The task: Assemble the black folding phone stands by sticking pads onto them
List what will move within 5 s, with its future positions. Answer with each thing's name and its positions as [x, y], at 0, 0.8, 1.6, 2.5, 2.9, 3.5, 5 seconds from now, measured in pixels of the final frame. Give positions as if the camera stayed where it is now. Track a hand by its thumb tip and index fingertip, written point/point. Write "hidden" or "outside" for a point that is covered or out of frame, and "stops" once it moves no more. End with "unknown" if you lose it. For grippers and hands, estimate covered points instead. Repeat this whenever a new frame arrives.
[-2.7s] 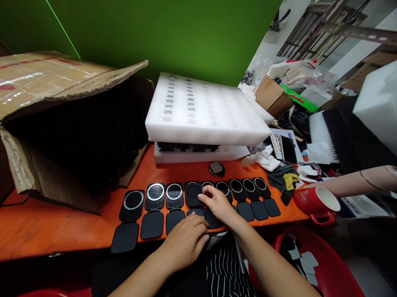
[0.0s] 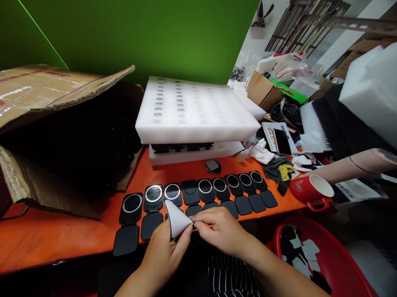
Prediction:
black square pad with ring: hidden [191, 214] [169, 196] stops
white backing sheet with black border: [177, 220] [196, 247] [190, 230] [191, 230] [192, 229] [189, 228] [278, 248]
left hand: [190, 229]/[192, 230] [183, 266]/[203, 232] [178, 245]/[187, 244] [175, 243]/[186, 243] [173, 243]/[184, 245] [175, 241]/[185, 242] [201, 226]/[204, 222]
right hand: [196, 223]/[184, 228] [195, 217]/[195, 221] [175, 199]/[178, 200] [175, 198]/[177, 202] [175, 198]/[177, 201] [171, 180]/[179, 181] [286, 245]/[280, 244]

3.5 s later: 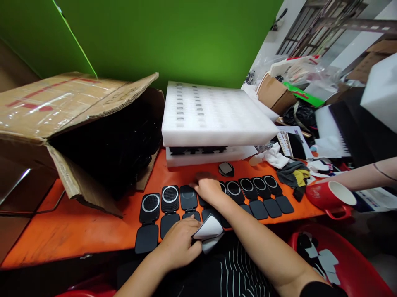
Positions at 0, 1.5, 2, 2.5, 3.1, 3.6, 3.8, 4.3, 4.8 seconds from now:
white backing sheet with black border: [209, 230] [298, 256] hidden hidden hidden hidden hidden hidden hidden
white backing sheet with black border: hidden hidden hidden [255, 155] [212, 195] [209, 205] [181, 197] [208, 207] [229, 242]
black square pad with ring: hidden hidden hidden hidden [223, 196] [202, 199] [192, 200] [227, 218] [238, 189]
black square pad with ring: hidden hidden hidden hidden [202, 188] [206, 199] [169, 190] [203, 205] [216, 228]
left hand: [196, 243]/[206, 244] [223, 229]/[225, 225] [223, 232]/[226, 227] unknown
right hand: [189, 182]/[195, 183] [307, 254]/[300, 252] [263, 174]/[259, 170] [255, 162]/[253, 159] [235, 211]/[233, 204] [224, 209]/[216, 214] [253, 187]/[246, 192] [219, 221]/[216, 213] [246, 197]/[243, 196]

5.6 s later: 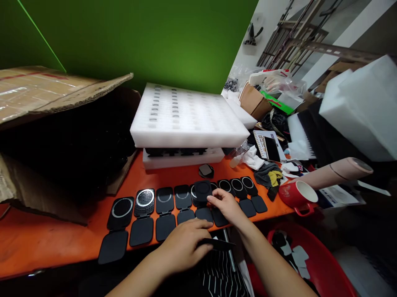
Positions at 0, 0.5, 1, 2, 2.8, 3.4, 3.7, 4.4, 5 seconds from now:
white backing sheet with black border: [217, 243] [214, 235] [215, 232] [215, 233] [215, 236] [216, 234] [215, 233] [214, 234] [207, 239]
left hand: [210, 248]/[215, 246] [207, 239]/[211, 238] [205, 239]/[212, 236] [207, 238]/[212, 238] [208, 239]/[213, 239] [209, 239]/[212, 239] [208, 238]/[212, 238] [207, 233]/[211, 232] [206, 229]/[212, 232]
right hand: [208, 197]/[212, 200] [203, 200]/[208, 203] [203, 199]/[208, 203] [205, 197]/[209, 201] [201, 200]/[207, 202] [201, 200]/[207, 201] [201, 200]/[206, 201] [212, 181]/[215, 190] [207, 222]/[203, 223]

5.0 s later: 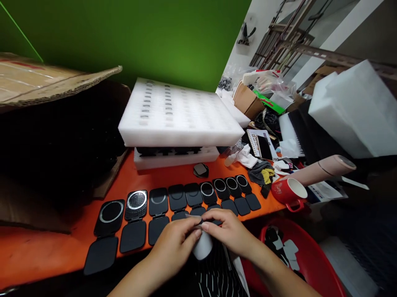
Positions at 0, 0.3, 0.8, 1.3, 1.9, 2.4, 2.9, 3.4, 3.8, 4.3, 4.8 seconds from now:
white backing sheet with black border: [202, 242] [208, 244] [212, 234] [230, 236] [224, 231] stops
black square pad with ring: [205, 223] [212, 214] [222, 215] [234, 189] [213, 191] [209, 190] stops
left hand: [201, 231]/[207, 234] [206, 235]/[210, 237] [209, 229]/[212, 227] [219, 236]/[222, 239] [216, 228]/[220, 225] stops
right hand: [202, 224]/[198, 224] [212, 225]/[208, 224] [223, 208]/[222, 219] [246, 192]/[242, 190] [218, 191]/[220, 193] [215, 191]/[216, 192] stops

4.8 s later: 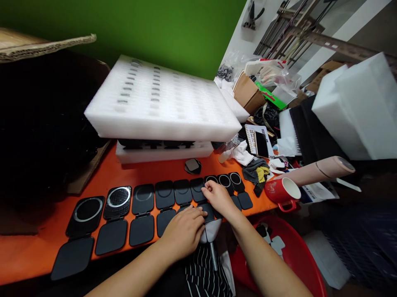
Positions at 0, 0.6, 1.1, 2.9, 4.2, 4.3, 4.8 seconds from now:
black square pad with ring: hidden hidden hidden hidden [189, 214] [187, 216] [205, 201]
left hand: [203, 227]/[207, 225] [203, 227]/[207, 225] [203, 227]/[207, 225] [175, 221]/[176, 213] [173, 249]/[179, 228] [170, 250]/[178, 227] [172, 242]/[175, 221]
right hand: [204, 188]/[204, 192] [203, 189]/[204, 192] [212, 176]/[211, 178] unknown

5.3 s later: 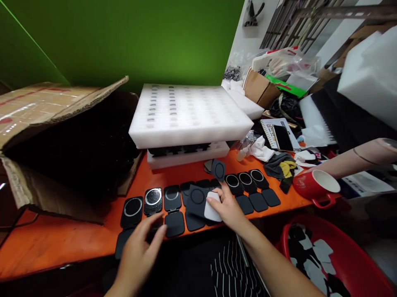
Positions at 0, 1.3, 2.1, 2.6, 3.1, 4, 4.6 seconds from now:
white backing sheet with black border: [205, 205] [206, 192] [206, 192] [206, 192] [206, 192] [199, 196] [194, 196]
black square pad with ring: [218, 170] [188, 206] [188, 207] [188, 207] [188, 209] [179, 170] [180, 172]
black square pad with ring: [197, 197] hidden hidden hidden hidden [191, 194] [191, 185]
black folding phone stand: [129, 229] [190, 227] [191, 228] [191, 229] [191, 231] [170, 172] [171, 174]
left hand: [165, 227]/[162, 215] [198, 235]/[192, 213] [198, 236]/[193, 212] [198, 236]/[193, 212] [195, 228]/[193, 210] [171, 170]/[172, 166] [190, 209]/[188, 209]
right hand: [208, 199]/[210, 180] [193, 210]/[195, 211] [193, 211]/[197, 213] [194, 212]/[199, 213] [191, 212]/[199, 218] [192, 194]/[198, 185] [201, 186]/[200, 180]

